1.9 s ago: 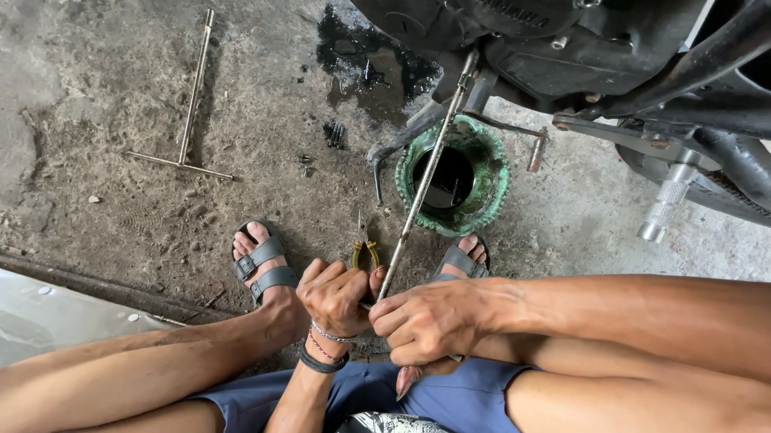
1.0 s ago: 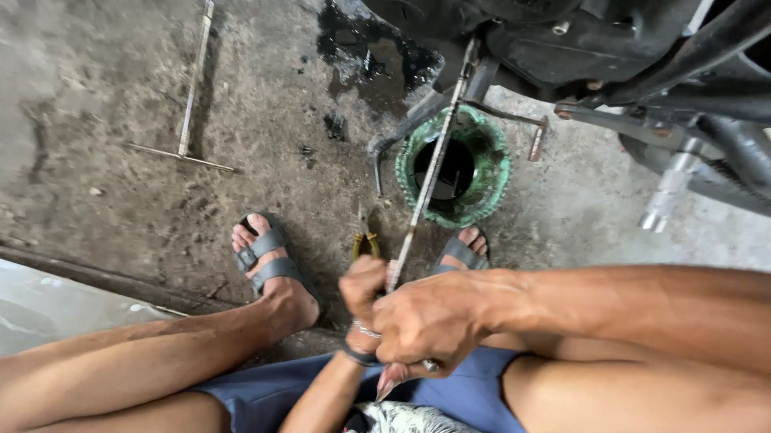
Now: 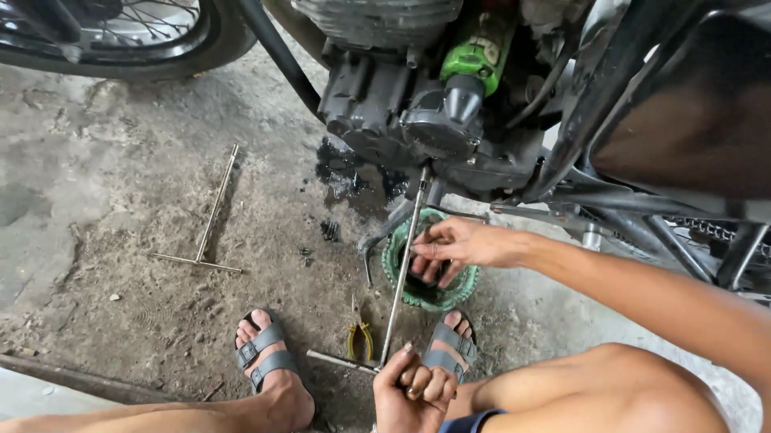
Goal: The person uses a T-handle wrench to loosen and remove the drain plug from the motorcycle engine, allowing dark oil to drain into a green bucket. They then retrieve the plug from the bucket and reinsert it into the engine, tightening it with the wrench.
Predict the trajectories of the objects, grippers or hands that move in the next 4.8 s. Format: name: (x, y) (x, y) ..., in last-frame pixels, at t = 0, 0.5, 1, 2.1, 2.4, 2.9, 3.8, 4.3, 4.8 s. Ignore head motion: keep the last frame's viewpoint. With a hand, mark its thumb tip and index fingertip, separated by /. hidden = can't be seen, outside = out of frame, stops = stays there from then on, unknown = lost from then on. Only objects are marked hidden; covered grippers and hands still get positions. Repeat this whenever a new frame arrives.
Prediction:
left hand: (411, 347)/(401, 387) (377, 344)/(393, 378) (337, 358)/(285, 341) (385, 386)/(373, 354) (389, 383)/(387, 362) (402, 421)/(407, 432) (358, 371)/(392, 367) (390, 381)/(386, 356) (402, 416)/(406, 424)
right hand: (418, 256)/(416, 264) (395, 260)/(392, 261) (393, 260)/(390, 262) (396, 255)/(397, 257) (396, 256)/(399, 259) (398, 250)/(401, 249) (396, 244)/(396, 242) (397, 244)/(398, 241) (401, 240)/(403, 238)

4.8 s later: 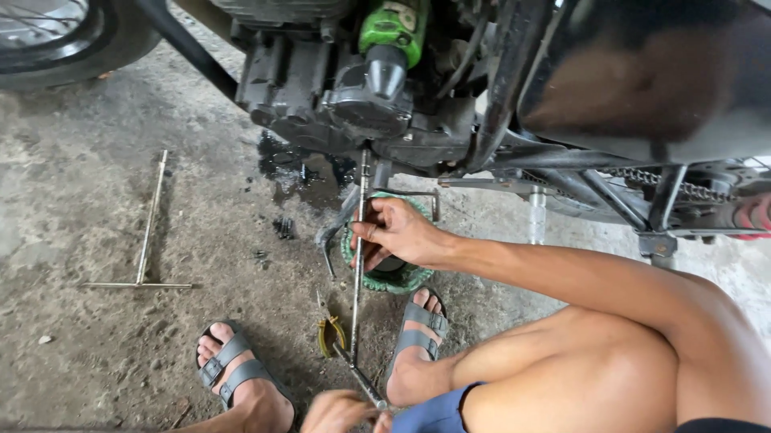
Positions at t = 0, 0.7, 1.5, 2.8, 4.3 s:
left hand: (378, 406)/(383, 412) (385, 410)/(372, 401) (333, 377)/(345, 389) (362, 378)/(356, 344) (364, 389)/(327, 355)
right hand: (352, 230)/(354, 228) (350, 224)/(351, 223) (352, 214)/(352, 218) (354, 213)/(357, 216) (360, 208)/(363, 205)

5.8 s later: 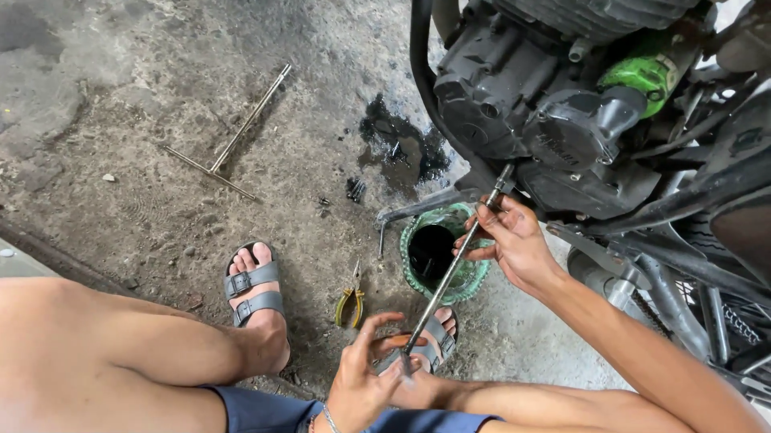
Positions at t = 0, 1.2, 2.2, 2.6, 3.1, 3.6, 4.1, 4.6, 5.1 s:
long steel T-handle socket wrench: (457, 261) (454, 258) (456, 257) (456, 259) (456, 259) (440, 252) (449, 257) (448, 252) (441, 255)
left hand: (418, 359)/(406, 319) (408, 354)/(401, 324) (401, 351)/(429, 352) (390, 347)/(397, 344) (388, 340)/(378, 328) (382, 347)/(396, 348) (386, 332)/(371, 331) (435, 313)/(409, 269) (411, 314)/(395, 313)

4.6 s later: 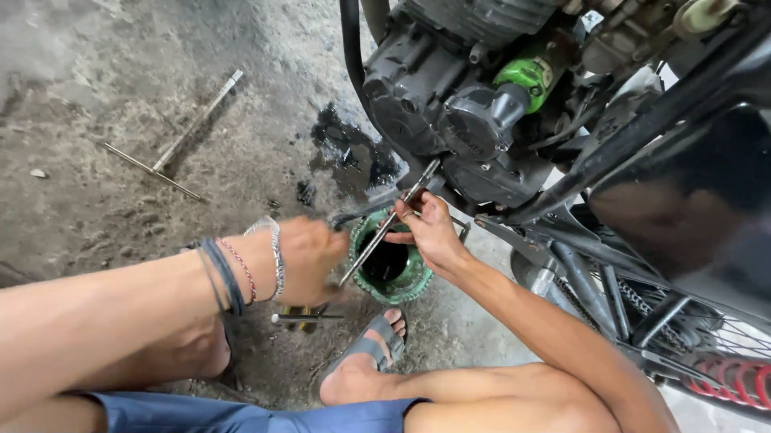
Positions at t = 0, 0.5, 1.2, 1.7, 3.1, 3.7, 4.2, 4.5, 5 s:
left hand: (354, 295)/(334, 256) (335, 299)/(320, 299) (345, 310)/(337, 307) (345, 303)/(349, 306) (355, 282)/(348, 277) (359, 285)/(339, 243) (362, 290)/(343, 236) (354, 279)/(332, 231) (358, 268)/(346, 241)

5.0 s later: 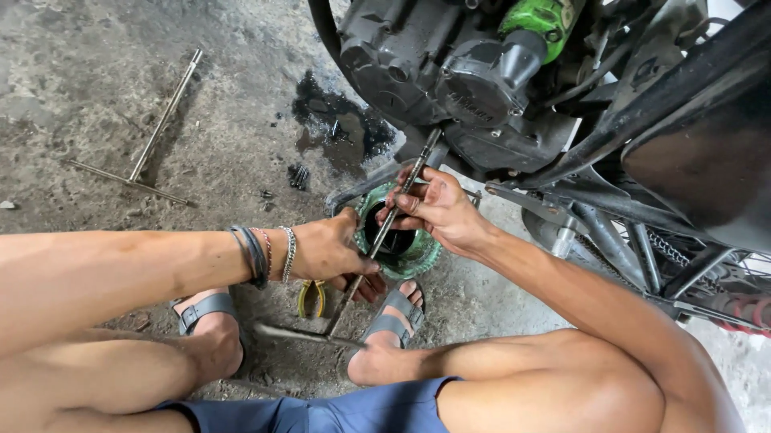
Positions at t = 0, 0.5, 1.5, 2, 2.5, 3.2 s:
left hand: (375, 262)/(356, 231) (385, 262)/(368, 231) (393, 258)/(372, 225) (395, 264)/(378, 229) (380, 250)/(374, 219) (390, 263)/(370, 227)
right hand: (395, 194)/(394, 179) (395, 193)/(398, 179) (392, 188)/(397, 181) (395, 187)/(398, 176) (408, 173)/(411, 179) (399, 185)/(397, 180)

